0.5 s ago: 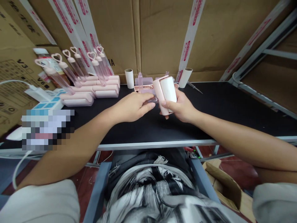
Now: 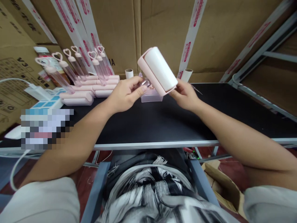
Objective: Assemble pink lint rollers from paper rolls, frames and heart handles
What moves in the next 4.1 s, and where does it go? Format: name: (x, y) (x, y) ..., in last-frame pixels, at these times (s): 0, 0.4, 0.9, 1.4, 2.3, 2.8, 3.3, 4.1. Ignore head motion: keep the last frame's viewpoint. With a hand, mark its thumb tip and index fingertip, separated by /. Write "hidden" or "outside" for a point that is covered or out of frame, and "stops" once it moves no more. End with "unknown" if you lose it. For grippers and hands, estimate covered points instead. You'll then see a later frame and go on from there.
pink lint roller with heart handle: (157, 71) (159, 80) (159, 82) (160, 89) (161, 93) (163, 92) (166, 85) (147, 102)
translucent purple roller cover: (152, 96) (164, 86) (180, 73) (173, 82) (167, 90) (169, 89) (174, 85) (149, 109)
left hand: (150, 87)/(145, 90) (150, 94)/(147, 92) (150, 95)/(146, 94) (151, 99)/(150, 100) (152, 103)/(149, 104) (152, 102)/(149, 105) (129, 61)/(148, 81) (126, 59)/(133, 71)

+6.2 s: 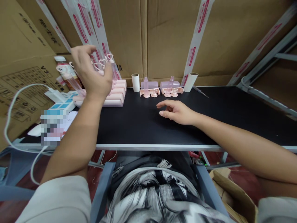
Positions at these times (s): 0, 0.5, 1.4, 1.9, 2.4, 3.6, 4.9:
translucent purple handle tube: (146, 83) (146, 82) (148, 82) (152, 84) (153, 86) (151, 108) (150, 109)
pink heart handle cap: hidden hidden (167, 85) (169, 85) (169, 88) (161, 107) (160, 109)
left hand: (114, 67)/(101, 57) (149, 85)/(144, 82) (140, 72)/(135, 80) (144, 79)/(137, 81) (147, 87)/(142, 86) (155, 114)/(147, 112) (156, 114)/(148, 114)
right hand: (159, 113)/(156, 109) (156, 92)/(157, 92) (165, 87)/(168, 84) (166, 86)/(165, 84) (165, 90)/(162, 88) (159, 112)/(166, 113) (156, 113)/(164, 114)

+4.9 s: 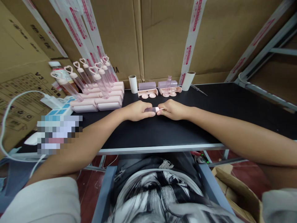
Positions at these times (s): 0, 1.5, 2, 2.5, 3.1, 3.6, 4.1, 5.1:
translucent purple handle tube: (149, 110) (154, 107) stops
pink heart handle cap: (159, 110) hidden hidden hidden (170, 107) stops
white paper roll: (134, 84) (134, 84) (134, 84) (134, 84) (134, 84) (137, 75) (161, 111) (158, 105)
round pink end cap: (145, 97) hidden (146, 101) (145, 96) (168, 84) (172, 78) (165, 94) (159, 91)
left hand: (155, 115)/(147, 115) (153, 106)/(150, 97) (145, 99)/(148, 99) (145, 99)/(147, 97) (143, 73)/(139, 67) (139, 74)/(133, 68) (164, 111)/(156, 91) (161, 105)/(155, 88)
right hand: (155, 114)/(164, 115) (161, 111)/(160, 109) (157, 109)/(153, 104) (157, 103)/(152, 99) (166, 80)/(163, 82) (169, 77)/(166, 72) (163, 100)/(157, 95) (160, 109)/(156, 88)

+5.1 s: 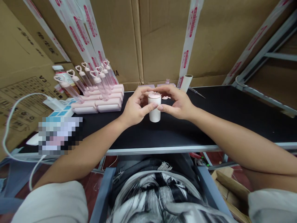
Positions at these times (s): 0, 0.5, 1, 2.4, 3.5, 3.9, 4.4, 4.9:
white paper roll: (155, 108) (156, 106) (165, 89) (162, 89) (158, 94) (157, 100) (162, 90) (165, 85)
round pink end cap: (155, 95) (152, 93) hidden hidden (166, 100) (158, 120) (163, 107) (166, 97)
round pink end cap: hidden hidden (151, 98) (154, 105) (150, 88) (158, 81) (166, 72) (166, 71)
left hand: (158, 108)/(152, 91) (158, 103)/(149, 92) (148, 99)/(150, 99) (158, 108)/(152, 90) (152, 88)/(144, 83) (144, 103)/(131, 66) (141, 89)/(143, 82) (136, 103)/(141, 94)
right hand: (157, 111)/(153, 92) (155, 115)/(150, 84) (162, 95)/(166, 73) (164, 94)/(166, 75) (163, 108)/(159, 77) (157, 127)/(155, 86) (158, 115)/(163, 76) (161, 103)/(164, 73)

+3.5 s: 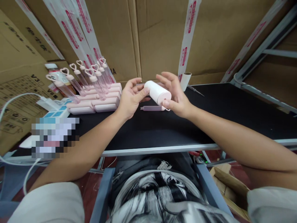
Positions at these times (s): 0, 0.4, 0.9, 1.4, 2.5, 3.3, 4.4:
white paper roll: (157, 93) (156, 99) (163, 88) (164, 83) (161, 90) (159, 96) (153, 114)
pink roller frame: (147, 92) (147, 92) (147, 92) (145, 94) (141, 83) hidden (145, 113)
round pink end cap: (164, 99) (157, 119) (162, 106) (164, 95) hidden hidden hidden
round pink end cap: (148, 87) (156, 79) (164, 70) (164, 69) hidden hidden hidden
left hand: (150, 87)/(141, 82) (142, 102)/(127, 63) (138, 88)/(141, 80) (134, 102)/(139, 93) (138, 78)/(143, 86) unknown
right hand: (162, 108)/(158, 75) (156, 126)/(153, 84) (157, 114)/(161, 74) (160, 102)/(162, 71) (172, 74)/(147, 95) (171, 75)/(144, 93) (150, 93)/(143, 110)

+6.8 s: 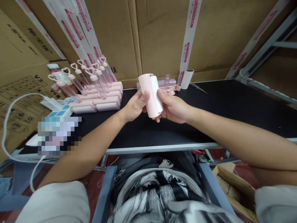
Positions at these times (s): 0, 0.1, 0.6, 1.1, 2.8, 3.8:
translucent purple handle tube: hidden hidden (152, 107) (151, 100) (153, 102) (160, 86)
white paper roll: (156, 95) (156, 95) (141, 94) (127, 92) (136, 97) (146, 72)
pink roller frame: (148, 96) (149, 96) (135, 91) (134, 92) (144, 98) (154, 77)
left hand: (151, 92)/(162, 93) (152, 91)/(159, 90) (148, 85)/(139, 80) (138, 76)/(132, 82) (132, 71)/(142, 85) unknown
right hand: (156, 84)/(145, 102) (154, 87)/(146, 102) (150, 101)/(151, 103) (157, 103)/(154, 102) (153, 107)/(151, 105) (157, 93)/(157, 90)

